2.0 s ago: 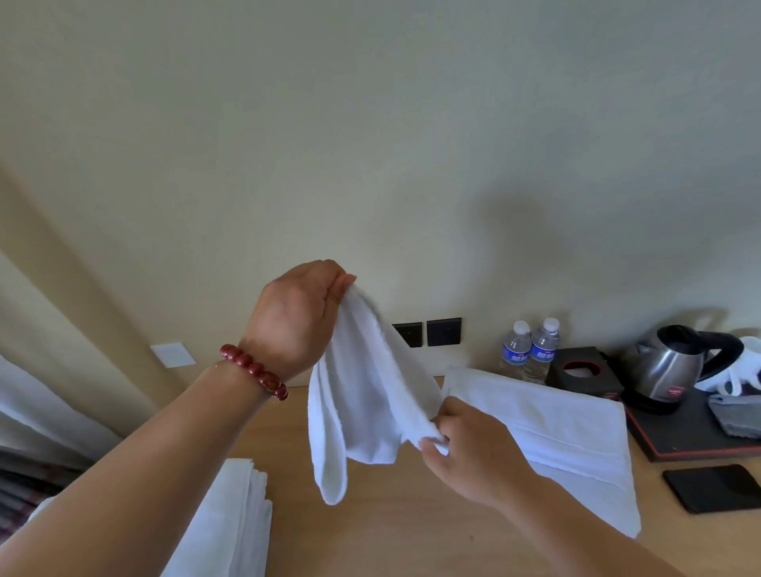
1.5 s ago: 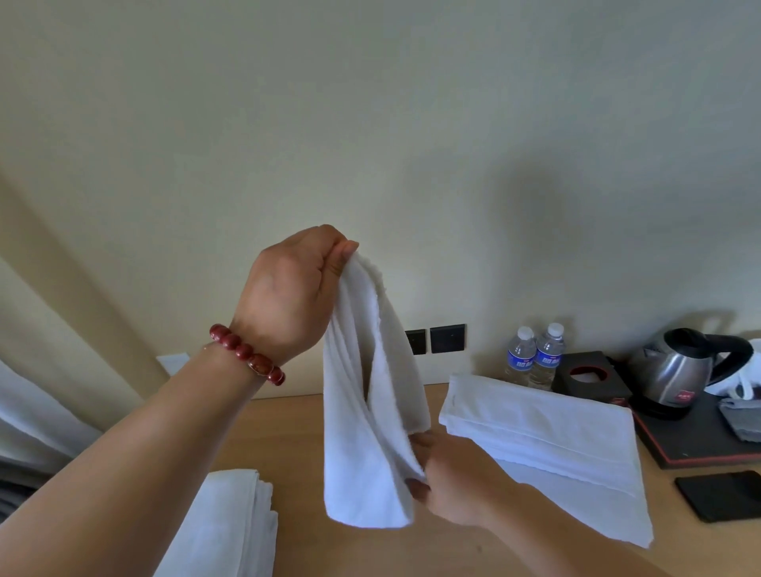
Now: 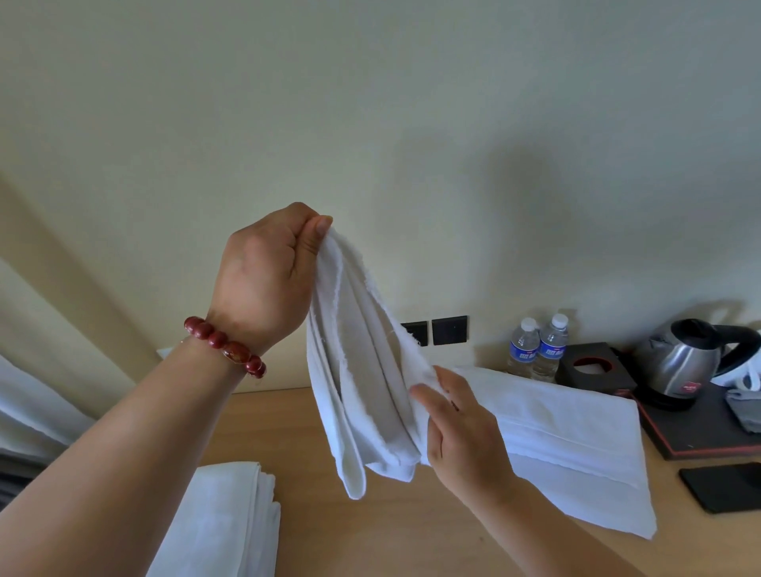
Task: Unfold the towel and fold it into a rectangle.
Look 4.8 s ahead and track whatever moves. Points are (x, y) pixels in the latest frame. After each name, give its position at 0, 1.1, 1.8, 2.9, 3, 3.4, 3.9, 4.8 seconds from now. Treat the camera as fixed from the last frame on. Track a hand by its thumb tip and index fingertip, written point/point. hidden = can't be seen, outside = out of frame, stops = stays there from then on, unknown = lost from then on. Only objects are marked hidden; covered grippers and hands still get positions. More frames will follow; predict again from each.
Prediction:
small white square towel: (366, 375) (370, 380) (360, 391) (377, 370) (368, 369) (345, 332) (356, 447) (384, 541)
left hand: (314, 210)/(309, 246) (301, 207)/(296, 242) (244, 248)/(239, 279) (259, 317)/(250, 343) (260, 310)/(251, 336) (259, 306)/(252, 327) (297, 473)/(296, 502) outside
right hand: (444, 404)/(415, 386) (434, 430)/(433, 433) (460, 379)/(479, 397) (451, 296)/(468, 300) (445, 294)/(464, 299) (428, 278)/(445, 288) (465, 469)/(464, 479) outside

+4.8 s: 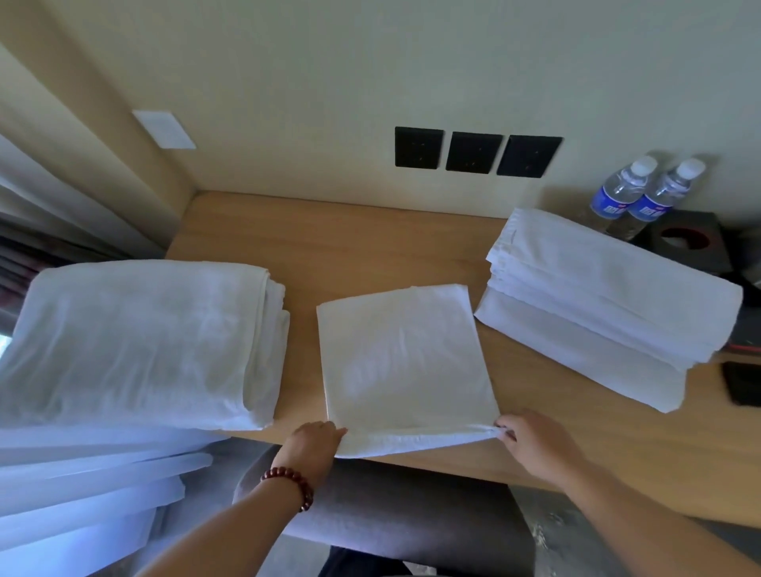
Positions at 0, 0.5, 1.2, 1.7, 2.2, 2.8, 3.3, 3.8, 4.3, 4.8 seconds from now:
small white square towel: (404, 371) (404, 354) (403, 349) (400, 335) (400, 335) (400, 335) (389, 318) (391, 323) (391, 330) (395, 350)
left hand: (326, 433)/(343, 420) (324, 384)/(328, 407) (324, 364)/(313, 383) (392, 389)/(376, 355) (392, 394)/(374, 360) (375, 364)/(359, 333) (336, 280)/(326, 249) (335, 300)/(333, 291) (315, 309)/(329, 302) (303, 389)/(314, 378)
right hand: (499, 431)/(493, 431) (485, 367)/(481, 374) (481, 349)/(480, 356) (418, 389)/(420, 357) (433, 384)/(437, 351) (418, 353)/(425, 338) (432, 279)/(423, 260) (438, 277)/(433, 281) (461, 303)/(455, 296) (464, 383)/(457, 373)

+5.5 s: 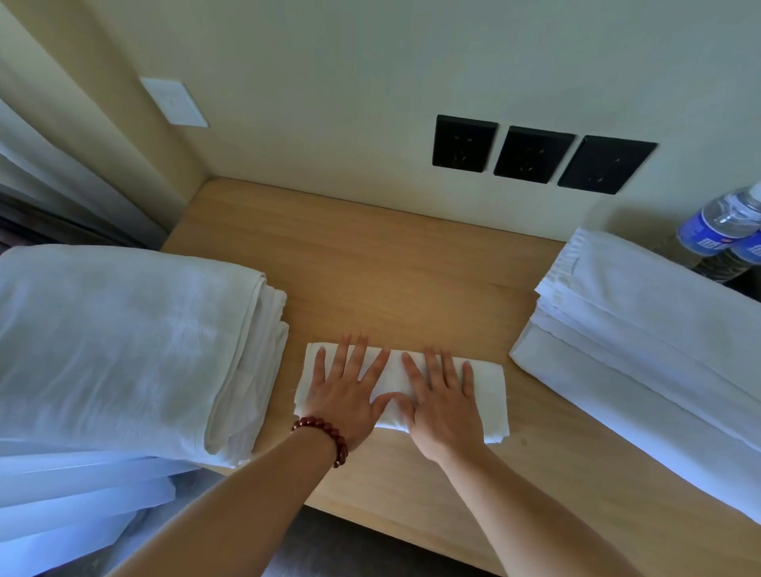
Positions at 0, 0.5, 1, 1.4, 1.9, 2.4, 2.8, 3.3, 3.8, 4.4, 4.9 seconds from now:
small white square towel: (396, 387) (396, 387) (396, 387) (396, 387) (396, 387) (396, 387) (396, 387) (396, 387) (396, 387) (415, 383) (408, 382)
left hand: (389, 388)/(381, 344) (377, 387)/(364, 345) (373, 384)/(357, 345) (370, 387)/(358, 350) (372, 381)/(359, 343) (402, 377)/(398, 339) (348, 371)/(333, 340) (449, 386)/(448, 347) (392, 374)/(391, 339) (337, 356)/(304, 337) (335, 346)/(310, 346)
right hand: (398, 391)/(409, 355) (446, 397)/(466, 364) (445, 396)/(466, 368) (394, 377)/(407, 348) (438, 381)/(459, 350) (439, 384)/(459, 354) (440, 383)/(460, 351) (443, 389)/(458, 351) (442, 381)/(460, 349) (478, 383)/(503, 374) (471, 388)/(475, 388)

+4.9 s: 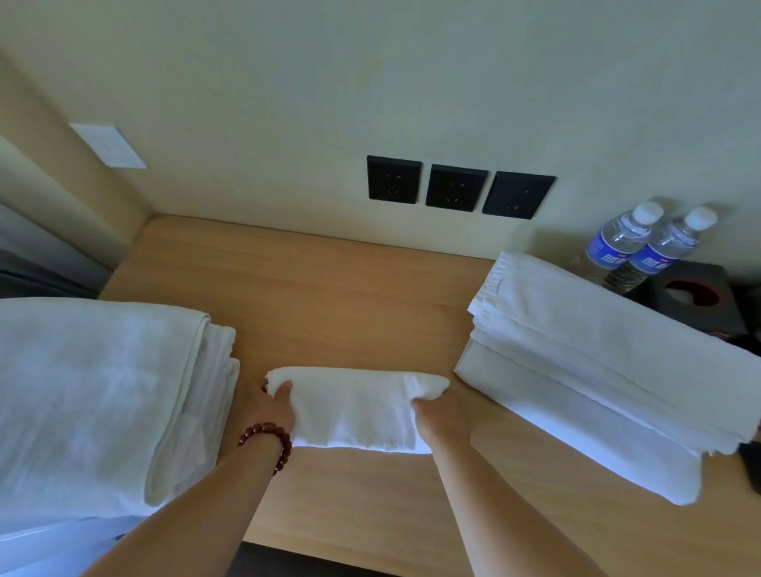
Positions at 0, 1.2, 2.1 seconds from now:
small white square towel: (354, 409) (673, 309) (619, 322)
left hand: (287, 378)/(263, 380) (553, 212)/(518, 228) (614, 297)/(609, 253)
right hand: (420, 407)/(425, 406) outside (650, 317)/(673, 290)

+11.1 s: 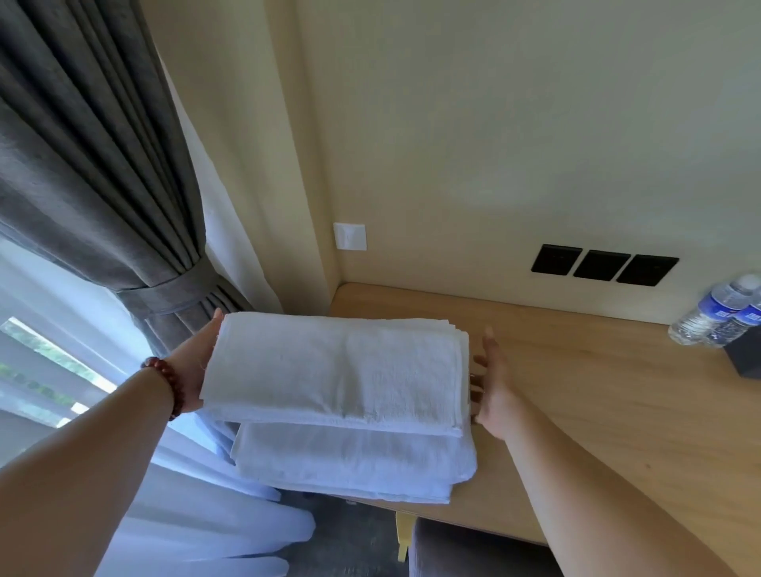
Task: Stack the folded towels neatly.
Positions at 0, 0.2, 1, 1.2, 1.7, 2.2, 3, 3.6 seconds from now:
right hand: (485, 323)/(464, 350) (463, 282)/(467, 291) (357, 348)/(373, 307) (358, 350)/(372, 310) (364, 334)/(383, 302) (361, 343)/(384, 315) (361, 336)/(385, 304) (339, 422)/(339, 378)

